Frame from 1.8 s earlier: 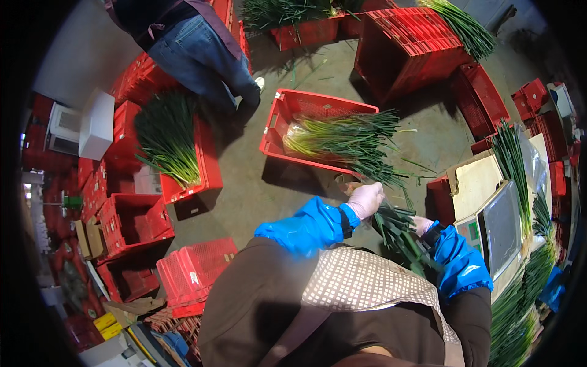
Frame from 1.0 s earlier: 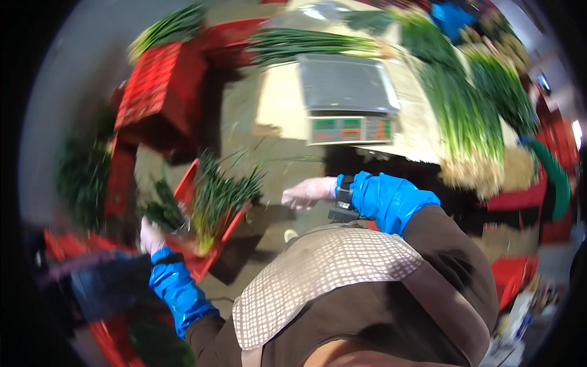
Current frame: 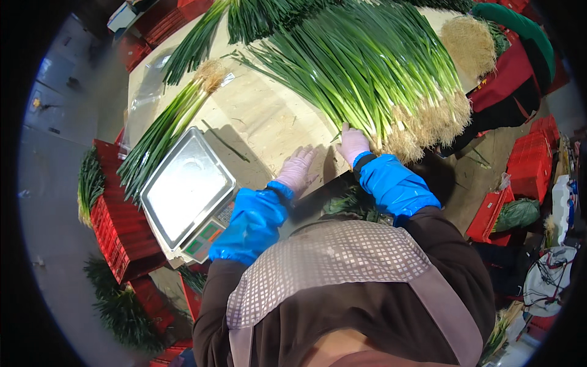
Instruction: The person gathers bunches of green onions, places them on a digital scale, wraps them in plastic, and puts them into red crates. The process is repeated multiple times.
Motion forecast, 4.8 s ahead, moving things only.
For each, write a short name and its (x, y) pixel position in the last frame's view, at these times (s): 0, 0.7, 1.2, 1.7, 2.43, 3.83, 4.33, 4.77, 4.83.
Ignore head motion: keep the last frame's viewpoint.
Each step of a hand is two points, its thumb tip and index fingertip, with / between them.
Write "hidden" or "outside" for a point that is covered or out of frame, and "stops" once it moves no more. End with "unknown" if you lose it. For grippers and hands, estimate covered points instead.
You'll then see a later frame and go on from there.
bunch of green onions: (316, 96) (317, 111) (310, 117) (310, 117) (300, 108) (288, 110) (291, 113) (295, 107) (297, 106)
left hand: (316, 175)/(316, 152) (334, 132)/(339, 133) (334, 154)/(342, 158) (340, 149)/(343, 143) (335, 138)/(339, 140) (324, 142)/(323, 142) (327, 142)/(328, 145) (328, 140)/(328, 141) (330, 139)/(330, 140)
right hand: (337, 145)/(347, 128) (332, 145)/(326, 155) (377, 130)/(385, 126) (359, 132)/(364, 124) (343, 139)/(351, 144) (427, 85)/(436, 80) (418, 103)/(413, 100) (379, 138)/(369, 133) (367, 150)/(358, 143)

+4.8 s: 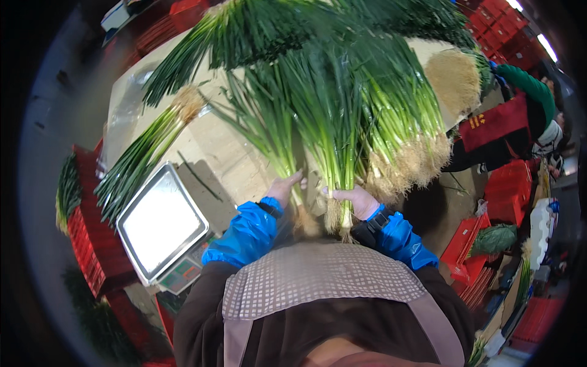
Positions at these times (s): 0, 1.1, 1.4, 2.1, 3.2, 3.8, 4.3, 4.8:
bunch of green onions: (271, 138) (299, 147) (300, 136) (126, 235) (133, 245) (142, 239) (114, 277) (114, 277)
left hand: (299, 175)/(299, 175) (310, 175)/(307, 178) (312, 150)/(317, 159) (99, 268)/(102, 242) (120, 287)/(122, 290) (171, 220)/(151, 196) (111, 263)/(86, 251) (150, 233)/(128, 212)
right hand: (333, 192)/(325, 184) (306, 188)/(303, 193) (314, 191)/(306, 192) (221, 196)/(193, 182) (167, 189)/(167, 176) (243, 109)/(249, 98) (314, 141)/(324, 127) (211, 149)/(211, 133)

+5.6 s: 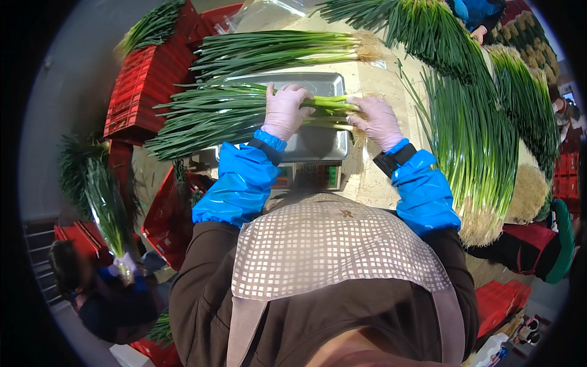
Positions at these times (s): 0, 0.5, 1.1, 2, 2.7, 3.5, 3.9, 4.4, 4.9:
bunch of green onions: (261, 112) (262, 113) (258, 121) (265, 109) (264, 117) (320, 136) (473, 250) (431, 264) (390, 233)
clear plastic sleeve: (381, 165) (381, 165) (381, 165) (381, 165) (381, 165) (381, 165) (381, 165) (391, 135) (394, 141)
single green onion: hidden (423, 74) (375, 77) (443, 126) stops
left hand: (309, 111)/(310, 97) (310, 116)/(314, 98) (321, 72)/(352, 59) (309, 106)/(312, 90) (320, 121)/(323, 92) (360, 158)/(364, 121) (353, 206)/(375, 181) (375, 190)/(375, 180) (372, 181)/(370, 178)
right hand: (359, 111)/(358, 98) (428, 121)/(424, 116) (394, 112)/(391, 99) (436, 172)/(440, 164) (371, 114)/(382, 102) (382, 127)/(378, 112) (557, 258)/(563, 235) (434, 241)/(432, 225) (389, 214)/(386, 213)

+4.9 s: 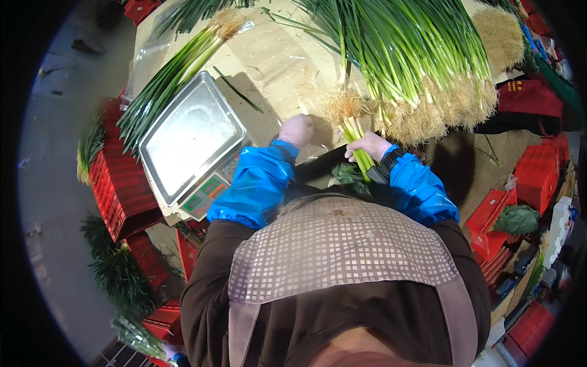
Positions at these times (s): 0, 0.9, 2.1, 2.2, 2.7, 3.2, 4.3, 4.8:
bunch of green onions: (367, 165) (363, 156) (306, 171) (268, 190) (248, 214) (270, 204) (302, 187) (314, 179)
clear plastic sleeve: (289, 83) (285, 77) (173, 173) (139, 228) (179, 273) (192, 256) (217, 228) (235, 229)
left hand: (312, 129)/(310, 127) (322, 135)/(325, 132) (235, 203)/(231, 159) (187, 234)/(190, 198) (196, 254)/(201, 257) (225, 239)/(225, 239) (250, 224)/(253, 225) (246, 211)/(250, 212)
right hand: (348, 149)/(346, 149) (339, 143)/(336, 151) (323, 208)/(299, 203) (324, 226)/(291, 214) (262, 261)/(252, 247) (262, 256)/(261, 245) (258, 222)/(271, 226) (265, 206)/(271, 212)

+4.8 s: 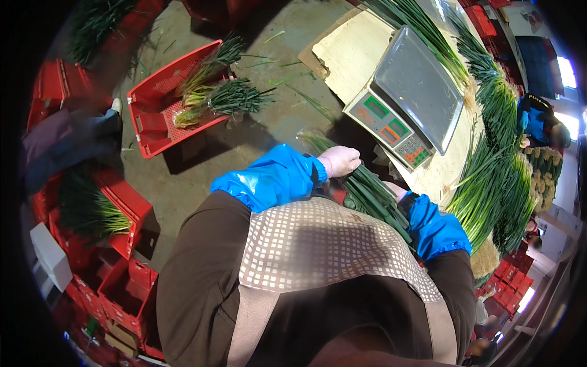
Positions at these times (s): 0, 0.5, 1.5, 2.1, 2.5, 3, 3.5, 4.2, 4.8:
bunch of green onions: (362, 188) (346, 153) (208, 93) stops
clear plastic sleeve: (326, 151) (323, 157) (222, 116) hidden hidden hidden hidden hidden hidden
left hand: (359, 162)/(351, 161) (323, 141)/(315, 141) (270, 110)/(272, 105) (413, 195)/(428, 185) (404, 138)/(415, 116) (343, 155)/(338, 139) (337, 160)/(337, 149) (330, 176)/(333, 167) (337, 175)/(342, 171)
right hand: (376, 181)/(363, 185) (370, 165)/(363, 159) (414, 194)/(410, 188) (419, 183)/(443, 180) (451, 143)/(469, 148) (450, 129)/(463, 118) (439, 144)/(456, 133) (444, 160)/(459, 155) (447, 195)/(449, 192)

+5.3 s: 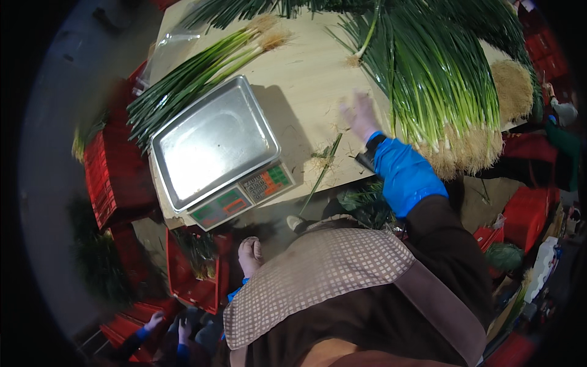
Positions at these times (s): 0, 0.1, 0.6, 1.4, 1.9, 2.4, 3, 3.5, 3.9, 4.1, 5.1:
single green onion: (372, 26) (372, 26) (372, 26) (368, 23) (368, 42) (372, 77) (373, 84) (364, 97) (365, 100) (364, 99) (359, 107)
single green onion: hidden hidden hidden hidden hidden hidden (380, 81) (378, 91) (377, 94) (377, 95) (371, 96)
green onion leaf scrap: (323, 172) (323, 172) (341, 166) hidden hidden hidden hidden hidden hidden hidden hidden
left hand: (257, 243)/(255, 240) (257, 247)/(255, 245) (256, 248)/(257, 243) (344, 182)/(343, 144) (341, 189)/(341, 148) (341, 183)/(341, 146) (370, 132)/(369, 120) (364, 139)/(358, 134) (364, 137)/(365, 136) (365, 152)/(364, 155) (378, 126)/(381, 132)
right hand: (335, 113)/(350, 94) (335, 112)/(349, 92) (334, 161)/(337, 157) (356, 74)/(357, 58) (358, 83)/(366, 67) (365, 137)/(372, 115) (372, 128)/(374, 115) (373, 130)/(366, 132) (369, 119)/(359, 122) (369, 119)/(361, 123) (371, 129)/(362, 134)

